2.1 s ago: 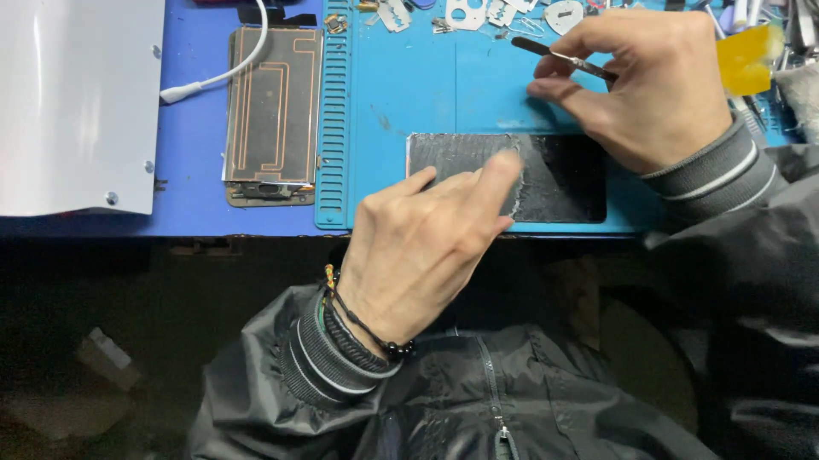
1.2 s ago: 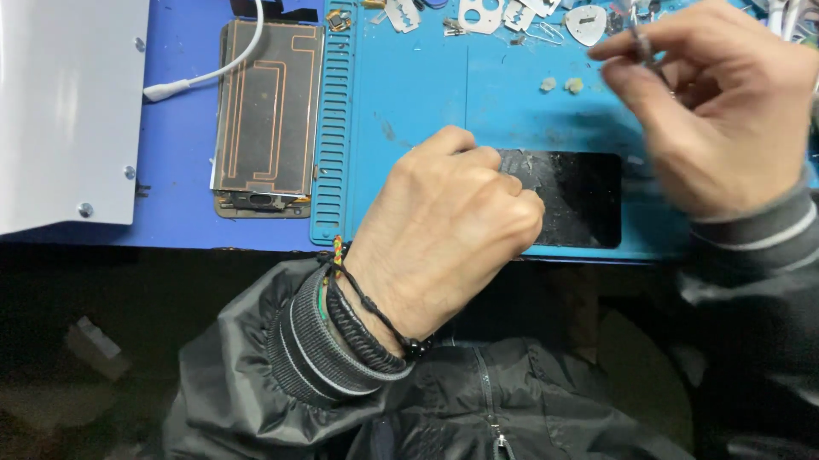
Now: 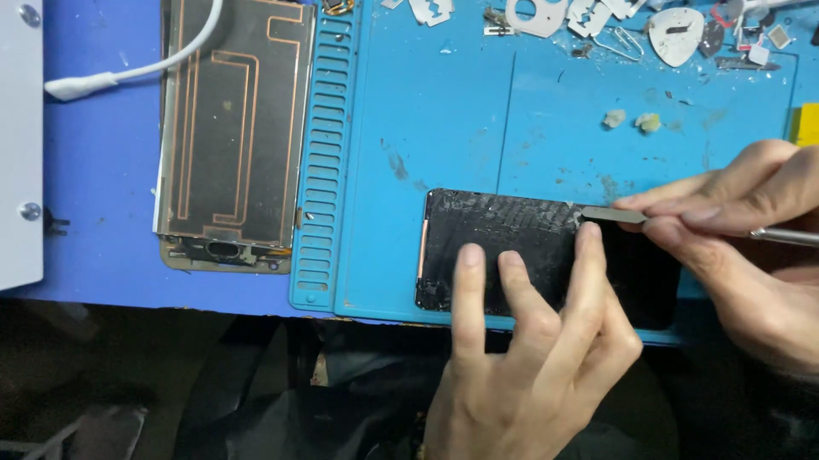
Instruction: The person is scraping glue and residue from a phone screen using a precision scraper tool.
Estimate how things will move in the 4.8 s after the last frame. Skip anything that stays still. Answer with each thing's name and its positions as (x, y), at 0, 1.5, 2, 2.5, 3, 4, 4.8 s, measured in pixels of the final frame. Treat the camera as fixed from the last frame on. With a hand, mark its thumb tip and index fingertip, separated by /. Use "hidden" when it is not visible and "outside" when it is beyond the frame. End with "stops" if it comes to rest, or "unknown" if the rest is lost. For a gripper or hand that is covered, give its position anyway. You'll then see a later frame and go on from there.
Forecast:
metal precision scraper: (736, 231) (760, 241) (745, 244) (740, 243) stops
left hand: (578, 294)/(592, 283) (592, 293)/(582, 300) stops
right hand: (667, 229)/(708, 209) (682, 229)/(729, 214) (660, 231)/(697, 237) (652, 227)/(663, 246) (659, 231)/(694, 234) (662, 237)/(701, 229) (663, 230)/(705, 221)

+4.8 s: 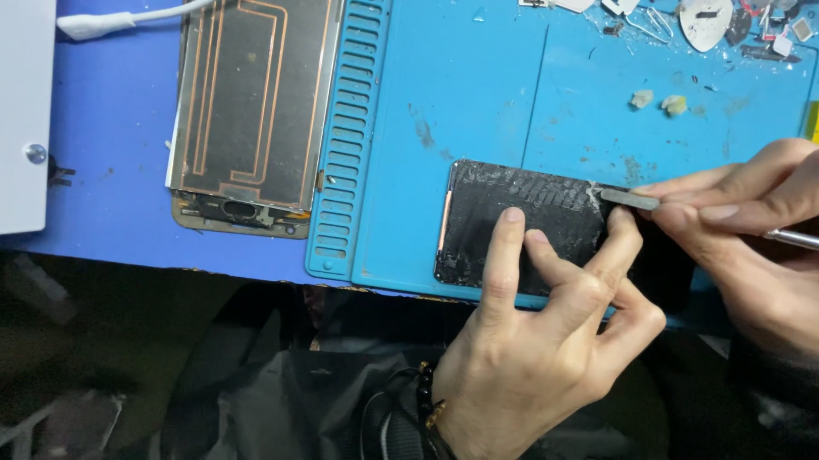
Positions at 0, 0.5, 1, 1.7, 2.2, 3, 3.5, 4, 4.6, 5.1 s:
right hand: (676, 221)/(720, 213) (675, 214)/(717, 211) (672, 218)/(732, 204) (658, 208)/(707, 215) (662, 207)/(715, 208) (667, 218)/(737, 211) (670, 221)/(737, 221) (669, 215)/(738, 217) (666, 206)/(720, 218) (671, 209)/(731, 211)

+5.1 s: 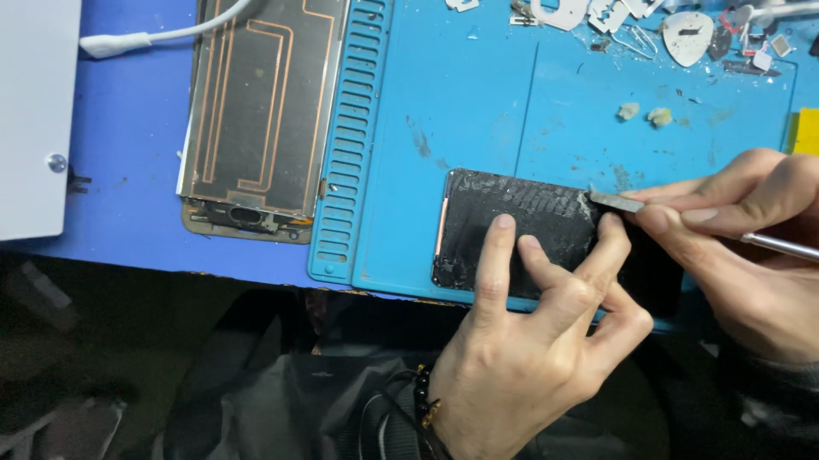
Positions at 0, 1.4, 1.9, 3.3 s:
metal precision scraper: (738, 235) (731, 229) (727, 231) (719, 232)
right hand: (659, 218)/(716, 220) (644, 213)/(703, 215) (644, 217)/(706, 218) (637, 224)/(694, 226)

